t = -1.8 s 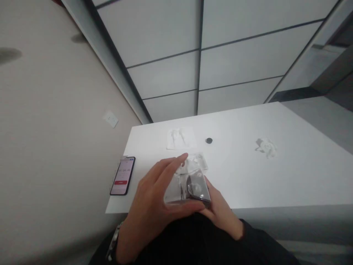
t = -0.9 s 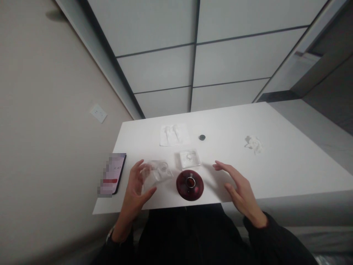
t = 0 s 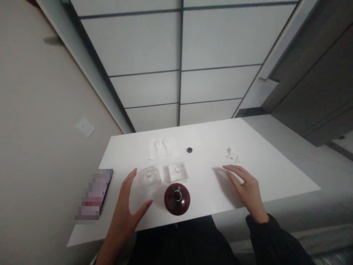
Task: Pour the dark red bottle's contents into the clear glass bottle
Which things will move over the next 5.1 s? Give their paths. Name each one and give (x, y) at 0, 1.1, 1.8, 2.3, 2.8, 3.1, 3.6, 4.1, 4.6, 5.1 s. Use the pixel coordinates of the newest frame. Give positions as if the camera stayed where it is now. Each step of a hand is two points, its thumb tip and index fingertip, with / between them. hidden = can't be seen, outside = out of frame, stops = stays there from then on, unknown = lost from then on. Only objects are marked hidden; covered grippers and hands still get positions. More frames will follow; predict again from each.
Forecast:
dark red round bottle: (177, 199) (157, 194) (158, 196) (153, 197) (160, 199) (170, 200) (177, 202) (178, 199) (184, 196) (184, 197)
clear square glass bottle: (177, 172) (177, 172) (177, 172) (177, 172) (177, 172) (177, 172) (177, 172) (199, 177) (208, 182) (202, 182)
crumpled white tissue: (233, 155) (176, 214) (204, 188) (185, 195) (210, 180) (222, 172) (220, 167) stops
left hand: (150, 195)/(137, 171) (166, 203)/(149, 179) (165, 205)/(150, 180) (158, 205)/(145, 180) (165, 210)/(154, 183) (172, 213)/(164, 185) (181, 218)/(169, 186) (182, 214)/(172, 184) (189, 214)/(176, 180) (191, 215)/(178, 182)
right hand: (228, 172)/(223, 167) (185, 227)/(168, 218) (203, 207)/(201, 183) (188, 215)/(181, 193) unknown

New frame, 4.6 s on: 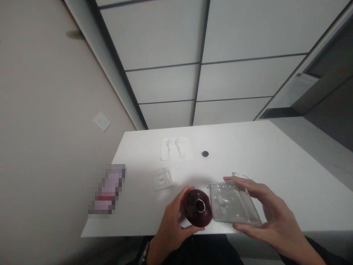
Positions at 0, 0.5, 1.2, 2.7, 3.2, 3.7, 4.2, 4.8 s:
clear square glass bottle: (233, 203) (227, 204) (224, 203) (227, 206) stops
right hand: (230, 218)/(231, 182) (227, 225)/(221, 182) (226, 226)/(214, 184) (232, 226)/(217, 186) (234, 226)/(218, 186) (232, 225)/(214, 185) (230, 227)/(212, 187) (231, 223)/(212, 187)

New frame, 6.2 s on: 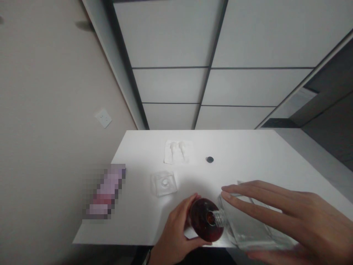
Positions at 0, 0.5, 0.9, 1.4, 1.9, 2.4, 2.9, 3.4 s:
clear square glass bottle: (254, 224) (255, 222) (253, 224) (251, 224) (249, 225) (244, 226) (240, 226) (232, 227)
right hand: (245, 231)/(221, 197) (242, 228)/(219, 198) (241, 228)/(215, 200) (240, 225)/(216, 201) (231, 228)/(215, 203) (233, 227)/(214, 205) (228, 226)/(215, 207) (227, 223)/(217, 221)

